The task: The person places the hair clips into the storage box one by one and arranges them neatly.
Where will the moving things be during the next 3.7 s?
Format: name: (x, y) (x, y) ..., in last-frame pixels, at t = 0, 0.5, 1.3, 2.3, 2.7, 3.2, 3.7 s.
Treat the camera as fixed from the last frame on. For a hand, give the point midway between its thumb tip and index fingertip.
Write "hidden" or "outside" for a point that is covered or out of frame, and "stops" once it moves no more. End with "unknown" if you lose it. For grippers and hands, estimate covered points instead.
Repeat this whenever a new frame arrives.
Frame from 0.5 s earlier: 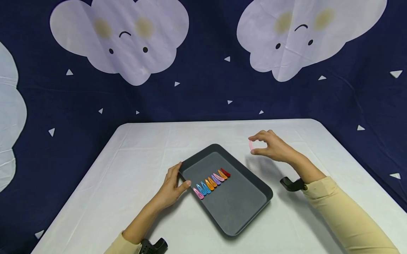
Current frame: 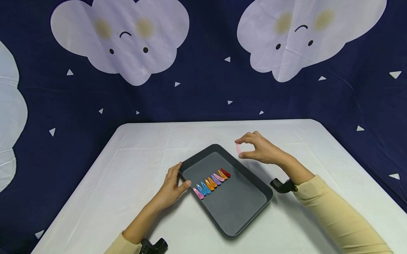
light pink hair clip: (238, 149) (230, 153) (229, 163) (230, 166) (229, 168) (229, 169) hidden
right hand: (239, 150) (230, 154) (229, 163) (229, 166) (229, 168) (228, 170) unknown

